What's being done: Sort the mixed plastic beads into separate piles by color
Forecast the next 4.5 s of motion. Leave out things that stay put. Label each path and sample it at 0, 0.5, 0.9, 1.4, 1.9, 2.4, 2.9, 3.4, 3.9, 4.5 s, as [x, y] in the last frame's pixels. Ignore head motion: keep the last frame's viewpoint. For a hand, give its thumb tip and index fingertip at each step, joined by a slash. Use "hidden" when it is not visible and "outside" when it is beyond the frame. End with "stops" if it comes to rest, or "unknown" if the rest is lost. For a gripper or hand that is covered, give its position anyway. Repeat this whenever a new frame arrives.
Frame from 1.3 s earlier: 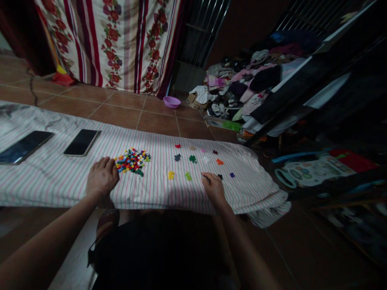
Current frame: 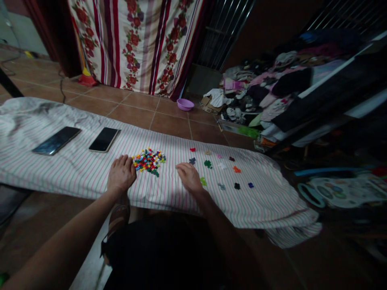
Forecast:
lime green bead: [164, 160] [163, 161] [163, 161] [166, 159] [191, 164] [205, 178] [205, 177] [205, 177] hidden hidden
right hand: [179, 170]/[174, 169] [166, 164]/[161, 162] [166, 164]/[162, 163] [169, 162]/[165, 161] [194, 167]/[189, 165] [210, 183]/[204, 180] [210, 183]/[204, 178] [210, 183]/[203, 177] [201, 175]/[195, 171] [164, 164]/[160, 163]

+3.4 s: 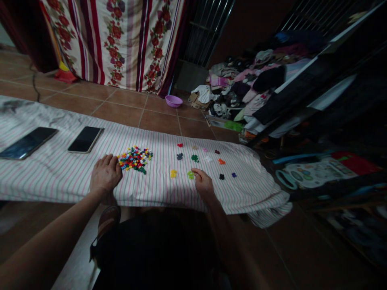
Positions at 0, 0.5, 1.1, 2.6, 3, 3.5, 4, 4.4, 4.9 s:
lime green bead: hidden hidden [151, 157] [154, 158] [179, 161] [190, 171] [190, 170] hidden hidden
right hand: [197, 175]/[191, 171] [188, 168]/[183, 165] [152, 161]/[148, 160] [156, 161]/[153, 161] [182, 163]/[178, 162] [196, 174]/[189, 172] [196, 176]/[188, 171] [190, 177]/[187, 172] [190, 173]/[187, 170]

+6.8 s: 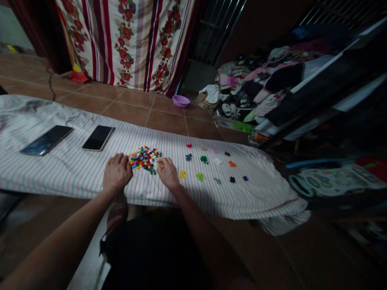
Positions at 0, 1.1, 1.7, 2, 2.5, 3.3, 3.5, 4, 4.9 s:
lime green bead: [158, 161] [205, 175] [204, 176] hidden hidden hidden hidden hidden hidden
dark green bead: hidden hidden hidden [155, 173] [155, 173] [155, 173] [154, 173] [161, 172] [208, 162]
right hand: [160, 166]/[156, 163] [208, 181]/[205, 175] [208, 181]/[204, 175] [208, 181]/[204, 176] [173, 178]/[168, 176] [156, 175]/[155, 171] [155, 175]/[155, 173] [162, 175]/[160, 173] [211, 164]/[208, 162]

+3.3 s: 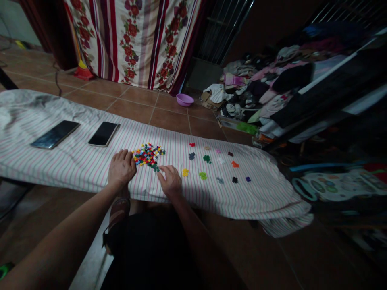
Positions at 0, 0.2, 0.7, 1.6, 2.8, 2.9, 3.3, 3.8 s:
dark green bead: [158, 170] [158, 170] [165, 170] [211, 162] hidden hidden hidden hidden
right hand: [159, 172]/[158, 169] [158, 172]/[158, 170] [166, 173]/[163, 170] [215, 164]/[211, 161] [175, 164]/[171, 163] [168, 166]/[163, 166] [159, 170]/[156, 168] [165, 169]/[162, 167]

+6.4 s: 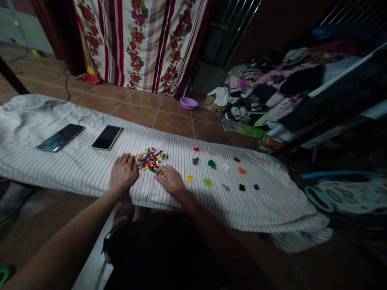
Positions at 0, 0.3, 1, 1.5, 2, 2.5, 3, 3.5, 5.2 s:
dark green bead: [157, 173] [157, 174] [194, 163] [215, 164] [213, 164] hidden hidden hidden hidden
right hand: [156, 176]/[156, 175] [158, 176]/[157, 176] [198, 166]/[193, 165] [216, 165]/[215, 164] [215, 165]/[212, 165] [199, 164]/[195, 162] [158, 173]/[157, 172] [162, 174]/[157, 172] [199, 167]/[197, 164]

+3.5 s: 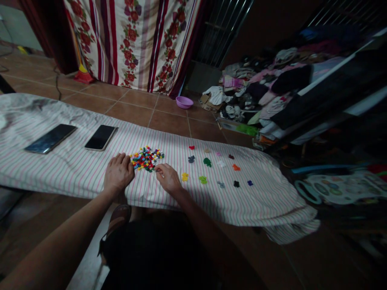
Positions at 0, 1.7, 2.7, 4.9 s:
black bead: hidden hidden [159, 163] [235, 183]
left hand: [131, 164]/[132, 159] [131, 165]/[132, 159] [131, 163]/[130, 158] [132, 170]/[131, 171]
right hand: [158, 174]/[153, 171] [195, 165]/[193, 163] [161, 167]/[156, 165] [238, 186]/[234, 182]

